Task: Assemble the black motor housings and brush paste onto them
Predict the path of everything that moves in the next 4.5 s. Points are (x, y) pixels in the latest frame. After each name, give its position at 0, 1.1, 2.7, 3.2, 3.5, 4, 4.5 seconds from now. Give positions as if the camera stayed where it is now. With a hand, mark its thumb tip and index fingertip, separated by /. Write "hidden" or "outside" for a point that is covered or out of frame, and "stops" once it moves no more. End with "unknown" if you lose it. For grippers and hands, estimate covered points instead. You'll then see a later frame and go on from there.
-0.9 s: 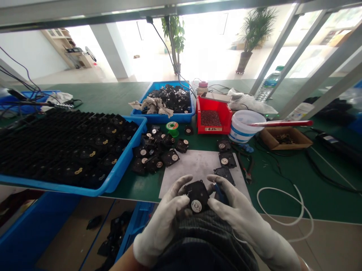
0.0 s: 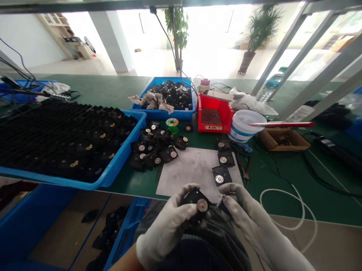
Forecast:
left hand: (199, 205)/(198, 188) (204, 212)/(200, 197) (197, 208)/(194, 194) (199, 216)/(198, 198) (199, 218)/(199, 199) (198, 216)/(198, 199) (197, 216)/(198, 200)

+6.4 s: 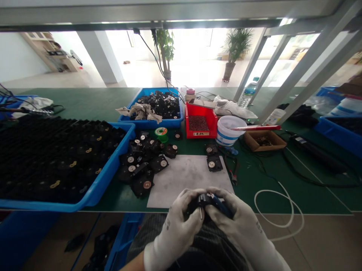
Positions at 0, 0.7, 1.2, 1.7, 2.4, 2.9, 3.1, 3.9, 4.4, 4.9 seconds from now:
black motor housing: (199, 203) (195, 200) (193, 202) (186, 210) (186, 216) (185, 217) (185, 217) (183, 214) (185, 220) (185, 221)
blue plug with white cable: (221, 205) (216, 198) (219, 199) (223, 206) (207, 217) (206, 219) (206, 219) (208, 216) (208, 222) (208, 224)
left hand: (201, 207)/(205, 195) (197, 204)/(193, 186) (191, 195)/(189, 184) (188, 207)/(189, 191) (190, 225)/(193, 198) (191, 223)/(193, 198) (191, 224)/(193, 198) (189, 233)/(186, 191) (187, 242)/(189, 199) (188, 241)/(190, 200)
right hand: (209, 204)/(207, 192) (202, 190)/(201, 194) (202, 195)/(201, 191) (220, 196)/(211, 197) (205, 201)/(205, 204) (203, 203)/(200, 206) (202, 203)/(200, 206) (202, 223)/(200, 190) (199, 232)/(194, 199) (199, 235)/(191, 203)

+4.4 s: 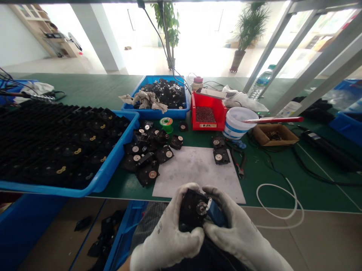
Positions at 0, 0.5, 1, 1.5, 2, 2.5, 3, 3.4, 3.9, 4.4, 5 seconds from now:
black motor housing: (193, 210) (194, 211) (189, 199) (192, 205) (191, 206) (192, 207) (192, 208) (191, 208) stops
blue plug with white cable: (216, 213) (216, 215) (221, 196) (216, 207) (213, 209) (214, 209) (214, 209) (214, 208) (213, 208) stops
left hand: (194, 231)/(197, 190) (195, 230)/(198, 191) (186, 204)/(191, 184) (198, 208)/(196, 186) (197, 214)/(197, 189) (198, 215)/(198, 190) (200, 215)/(198, 191) (197, 215)/(198, 192) (194, 209)/(194, 186) (193, 212)/(194, 187) (194, 212)/(195, 188)
right hand: (206, 222)/(201, 190) (207, 225)/(198, 194) (219, 185)/(214, 191) (213, 196)/(211, 204) (207, 199)/(207, 210) (207, 202)/(210, 213) (208, 203)/(210, 214) (208, 201)/(210, 213) (213, 199)/(206, 201) (207, 197)/(204, 205) (207, 198)/(204, 204)

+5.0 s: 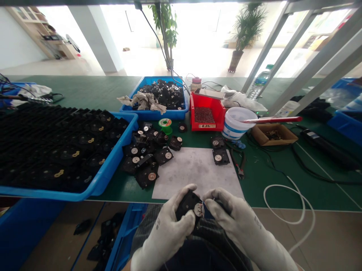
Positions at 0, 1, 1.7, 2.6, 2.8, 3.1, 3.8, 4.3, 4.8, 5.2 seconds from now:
black motor housing: (190, 207) (153, 159) (139, 151) stops
black motor housing: (221, 157) (221, 157) (223, 155) (210, 200) (208, 205) (206, 212) (201, 195) (202, 198) (200, 200) (198, 201)
blue plug with white cable: (210, 210) (225, 196) (263, 175) (235, 197) (234, 205) (234, 214) (225, 194) (220, 202) (221, 207) (219, 204)
left hand: (194, 214)/(194, 189) (156, 160)/(157, 146) (224, 170)/(209, 145) (210, 207)/(208, 187) (208, 220)/(209, 194) (209, 227)/(208, 196) (203, 196)/(204, 184) (200, 199)/(206, 188) unknown
right hand: (206, 199)/(204, 206) (222, 185)/(220, 188) (241, 169)/(254, 180) (214, 195)/(211, 189) (212, 202)/(209, 195) (212, 207)/(209, 201) (208, 188)/(202, 186) (206, 198)/(206, 193) (220, 204)/(210, 197) (214, 189)/(213, 199)

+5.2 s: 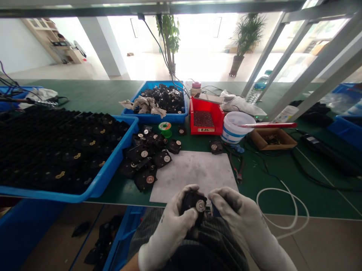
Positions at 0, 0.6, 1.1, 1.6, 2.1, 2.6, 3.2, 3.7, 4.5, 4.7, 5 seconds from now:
blue plug with white cable: (215, 209) (212, 210) (212, 210) (211, 210) (211, 210) (212, 212) (215, 208) (212, 198) (207, 200) (208, 199) (215, 200)
left hand: (200, 209)/(197, 189) (196, 218)/(197, 191) (195, 217)/(198, 191) (196, 217)/(198, 193) (196, 218)/(197, 192) (195, 219)/(197, 193) (197, 215)/(196, 191) (195, 216)/(195, 191) (195, 213)/(196, 192) (196, 210)/(195, 189) (197, 211)/(195, 190)
right hand: (210, 193)/(210, 203) (205, 196)/(204, 206) (204, 198)/(204, 207) (205, 198)/(204, 207) (205, 197)/(204, 207) (206, 196)/(204, 207) (207, 197)/(206, 196) (203, 208)/(202, 186) (199, 211)/(196, 192) (200, 207)/(197, 190) (213, 191)/(206, 197)

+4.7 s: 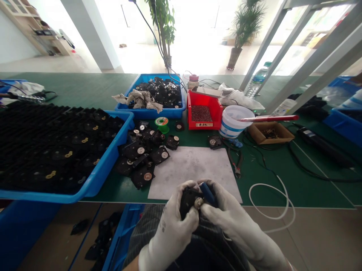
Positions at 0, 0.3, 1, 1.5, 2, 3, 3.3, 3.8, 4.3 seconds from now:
blue plug with white cable: (208, 194) (214, 195) (213, 205) (213, 205) (213, 205) (213, 205) (212, 205) (211, 205) (220, 212)
left hand: (195, 205)/(194, 185) (196, 207)/(194, 186) (196, 218)/(197, 191) (196, 217)/(198, 191) (195, 216)/(196, 191) (193, 218)/(196, 192) (194, 217)/(196, 192) (191, 217)/(194, 191) (192, 216)/(192, 187)
right hand: (200, 203)/(196, 186) (213, 187)/(206, 192) (204, 199)/(202, 202) (205, 200)/(202, 203) (204, 201)/(200, 203) (204, 201)/(200, 203) (203, 201)/(199, 204) (202, 201)/(198, 204) (209, 186)/(214, 208)

